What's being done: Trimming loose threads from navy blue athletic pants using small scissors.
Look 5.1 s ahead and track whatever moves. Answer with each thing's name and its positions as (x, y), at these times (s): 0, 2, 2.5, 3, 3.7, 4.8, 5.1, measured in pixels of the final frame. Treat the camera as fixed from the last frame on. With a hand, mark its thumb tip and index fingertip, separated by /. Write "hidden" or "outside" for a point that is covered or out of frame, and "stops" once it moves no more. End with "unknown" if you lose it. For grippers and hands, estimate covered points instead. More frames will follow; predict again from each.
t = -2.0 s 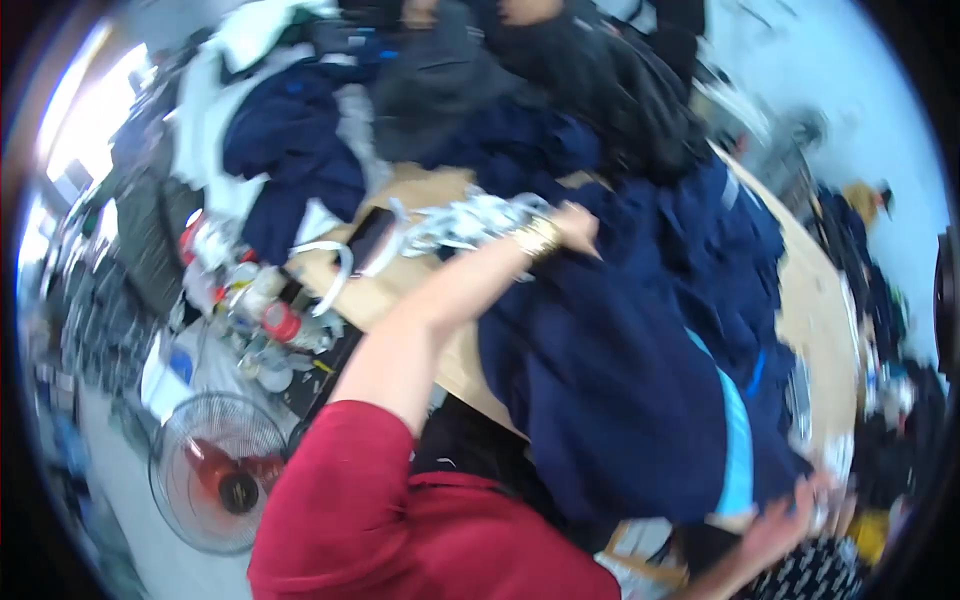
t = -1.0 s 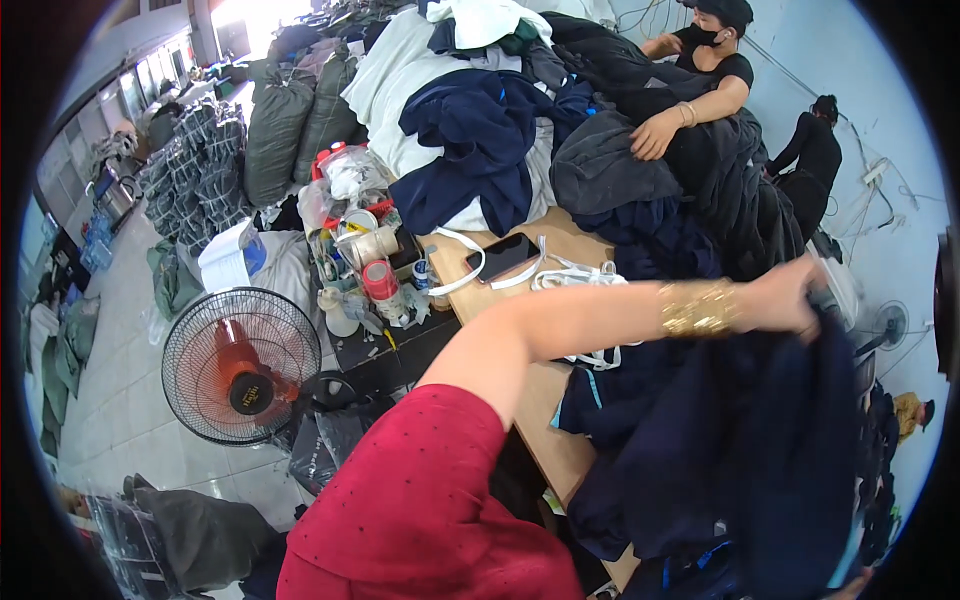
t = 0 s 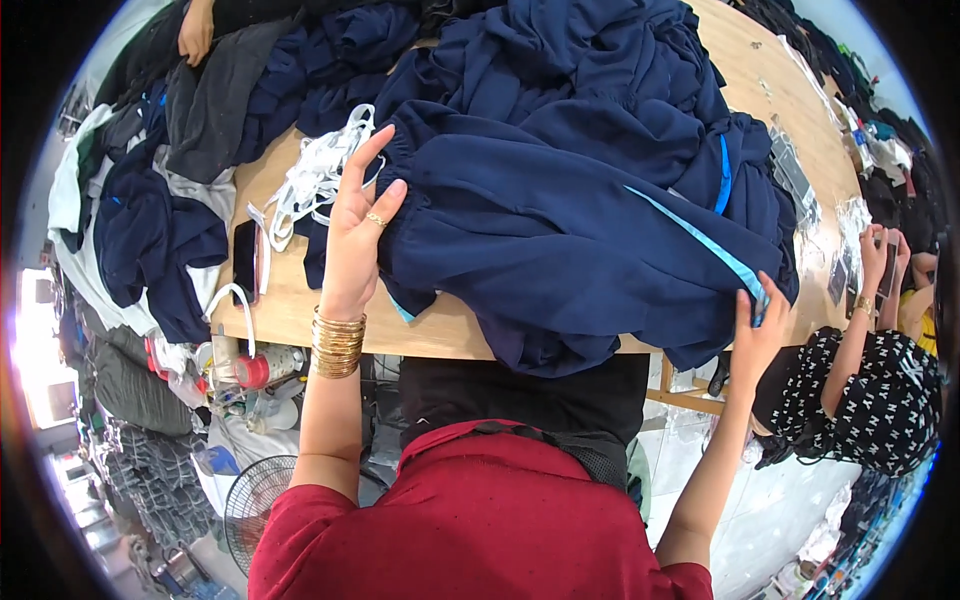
navy athletic shorts with light blue stripes: (570, 240) (672, 73) (568, 226) (563, 231) (639, 238) (566, 258) (526, 255)
small blue thread snips: (759, 312) (937, 263) (714, 363) (645, 269) (851, 198) (780, 301) (646, 148)
left hand: (405, 182)/(386, 127) outside (417, 296)/(397, 206) (426, 226)/(415, 194) (426, 206)/(431, 184) (386, 282)/(409, 245) (396, 266)/(418, 243)
right hand: (746, 292)/(764, 275) (917, 250)/(924, 232) (709, 362)/(713, 348) (632, 269)/(653, 254) (825, 186)/(825, 181) (762, 287)/(766, 279) (640, 152)/(653, 130)

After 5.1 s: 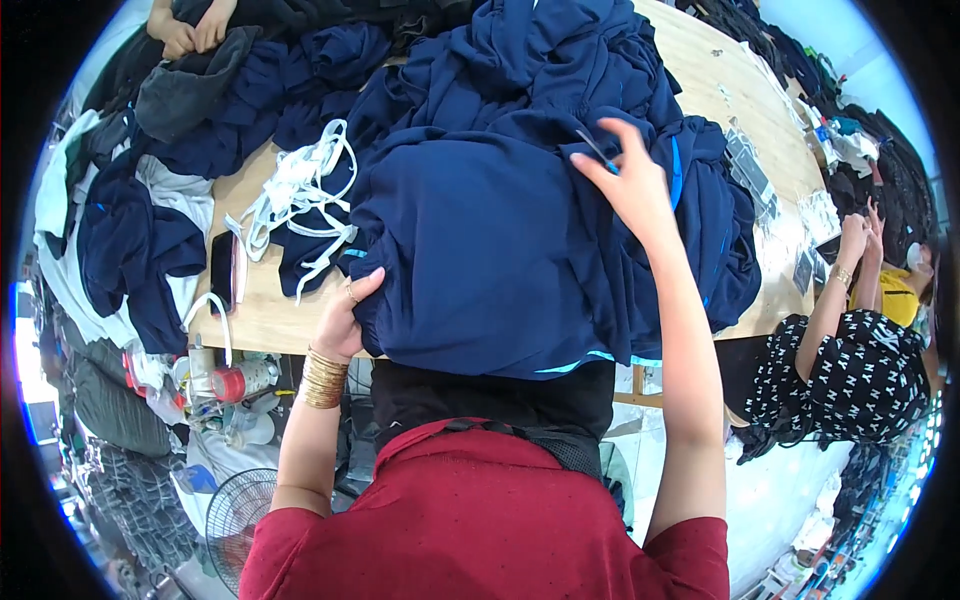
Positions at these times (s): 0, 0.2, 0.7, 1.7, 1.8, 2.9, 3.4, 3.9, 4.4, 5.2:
navy athletic shorts with light blue stripes: (487, 255) (511, 237) (500, 274) (443, 309) (442, 314) (513, 264) (545, 253) (528, 242) (514, 239) (548, 242)
small blue thread snips: (598, 151) (732, 107) (691, 332) (581, 324) (591, 342) (714, 325) (778, 227) (731, 220) (716, 242) (670, 309)
left hand: (367, 269)/(388, 249) (335, 260)/(348, 225) (342, 298)/(352, 264) (240, 316)/(283, 281) (242, 302)/(283, 266) (339, 216)/(363, 205) (344, 185)/(373, 182) (367, 210)/(385, 205) (394, 247)/(402, 210) (492, 299)/(492, 232)
right hand: (593, 156)/(605, 135) (694, 104)/(692, 89) (671, 324)/(684, 305) (560, 322)/(560, 301) (562, 340)/(565, 326) (690, 308)/(695, 310) (770, 197)/(760, 189) (712, 205)/(727, 192) (694, 226)/(691, 223) (616, 322)/(636, 311)

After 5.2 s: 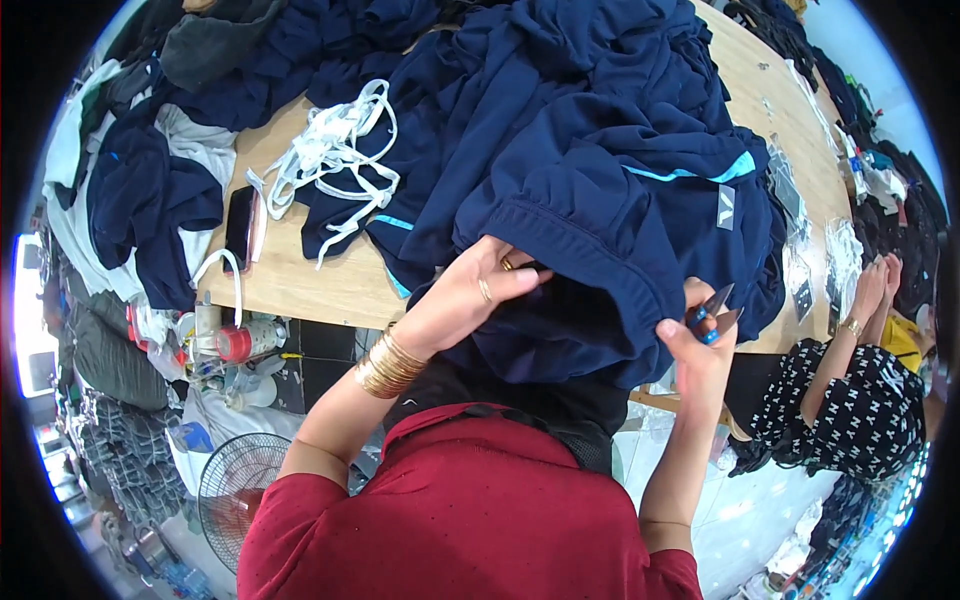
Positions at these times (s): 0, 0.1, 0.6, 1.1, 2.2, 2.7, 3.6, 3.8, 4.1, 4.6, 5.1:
navy athletic shorts with light blue stripes: (600, 232) (603, 230) (596, 223) (593, 226) (607, 244) (605, 237) (595, 238) (587, 240) (597, 248) (604, 246) (591, 251)
small blue thread snips: (711, 316) (736, 323) (638, 324) (693, 309) (795, 372) (796, 362) (692, 294) (705, 277) (788, 273) (809, 286) (808, 295)
left hand: (540, 285)/(540, 214) (544, 292)/(541, 218) (554, 278)/(557, 228) (494, 259)/(471, 198) (398, 231)/(433, 177) (410, 222)/(446, 168) (487, 218)/(486, 183) (487, 272)/(477, 253) (399, 167)/(386, 180) (373, 158)/(363, 173) (380, 175)/(366, 179)
right hand: (657, 323)/(676, 314) (686, 331)/(699, 322) (623, 311)/(657, 256) (679, 287)/(688, 286) (793, 348)/(787, 352) (794, 337)/(790, 338) (675, 285)/(684, 255) (692, 283)/(704, 271) (746, 265)/(766, 273) (764, 274)/(784, 286) (765, 284)/(782, 294)

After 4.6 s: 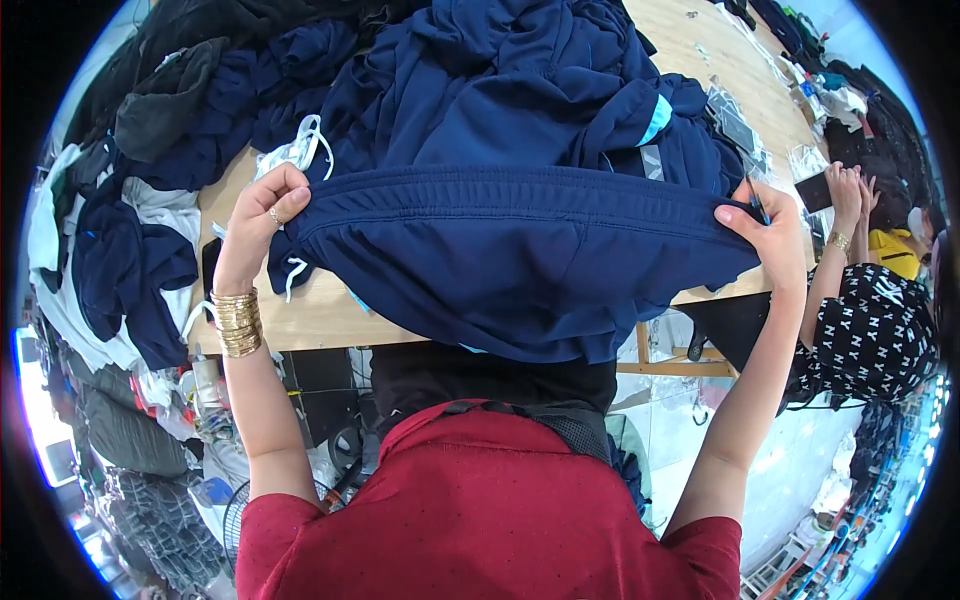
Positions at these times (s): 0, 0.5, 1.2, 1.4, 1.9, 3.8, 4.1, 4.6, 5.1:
navy athletic shorts with light blue stripes: (525, 217) (513, 225) (507, 230) (516, 234) (487, 258) (664, 313) (608, 347) (647, 439) (715, 379)
small blue thread snips: (758, 204) (760, 214) (616, 245) (711, 277) (706, 244) (639, 132) stops
left hand: (304, 189)/(300, 205) (311, 202)/(303, 209) (363, 237)/(351, 231) (364, 253)/(358, 246) (375, 316)/(374, 296) (535, 340)/(532, 274) (435, 242)/(469, 247) outside/(660, 569) (578, 222)/(611, 214)
right hand: (714, 208)/(740, 217) (717, 219)/(740, 225) (612, 249)/(627, 238) (685, 273)/(686, 263) (700, 248)/(704, 226) (693, 373)/(693, 363) (714, 415)/(723, 408) (620, 403)/(631, 367) (793, 458)/(812, 434)

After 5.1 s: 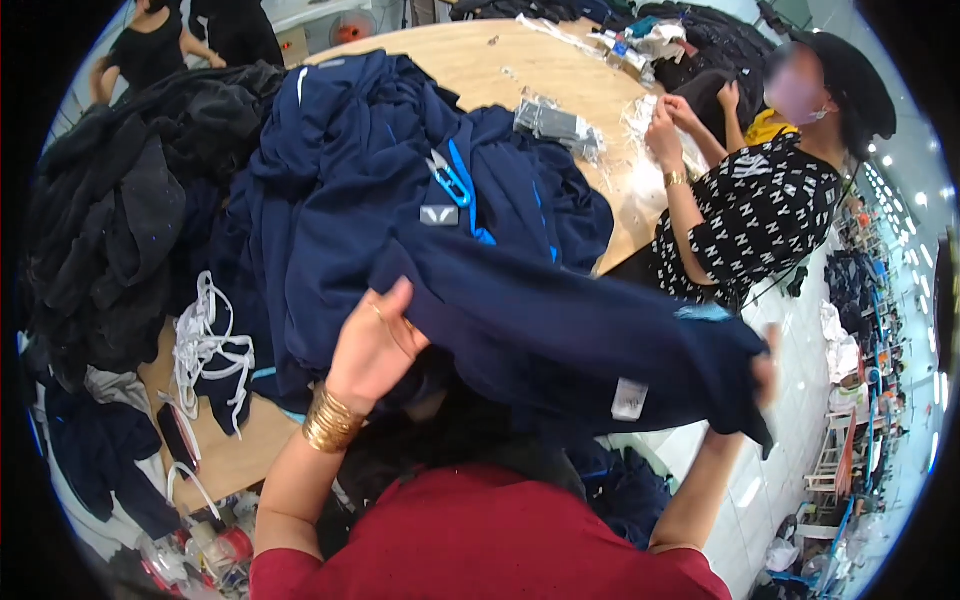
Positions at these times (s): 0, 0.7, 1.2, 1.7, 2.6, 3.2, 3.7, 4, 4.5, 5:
navy athletic shorts with light blue stripes: (578, 345) (562, 336) (566, 406) (334, 23) (339, 247) (331, 253) (331, 253) (331, 253) (344, 280) (346, 268)
small blue thread snips: (449, 178) (449, 178) (449, 178) (449, 178) hidden hidden hidden (494, 214) (604, 243) (521, 295)
left hand: (404, 280)/(431, 261) (566, 290)/(595, 228) (390, 359)/(448, 341) unknown
right hand: (735, 364)/(743, 333) (581, 287)/(595, 285) (891, 298)/(905, 265) (792, 17)/(809, 47) (410, 226)/(408, 232) (459, 203)/(474, 179) (461, 213)/(477, 203) (488, 209)/(498, 210) (611, 255)/(597, 232) (496, 328)/(499, 316)

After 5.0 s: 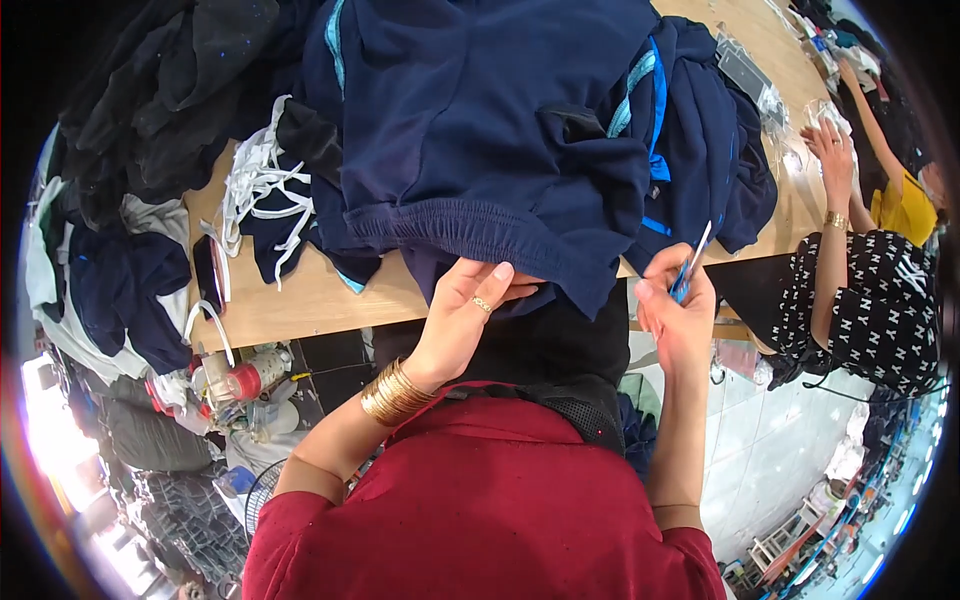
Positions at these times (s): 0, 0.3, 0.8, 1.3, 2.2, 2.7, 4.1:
navy athletic shorts with light blue stripes: (487, 135) (474, 142) (476, 138) (486, 134) (511, 155) (475, 158) (463, 185)
small blue thread snips: (690, 265) (641, 267) (582, 286) (647, 256) (693, 166) (709, 130) (643, 92)
left hand: (504, 267)/(523, 249) (501, 276)/(518, 253) (457, 275)/(472, 258) (415, 259)/(431, 242) (300, 250)/(321, 231) (281, 253)/(306, 225) (297, 266)/(307, 242)
right hand: (641, 284)/(650, 270) (594, 266)/(587, 243) (547, 280)/(538, 283) (610, 247)/(612, 231) (633, 359)/(638, 339) (672, 121)/(690, 105) (602, 103)/(604, 99)

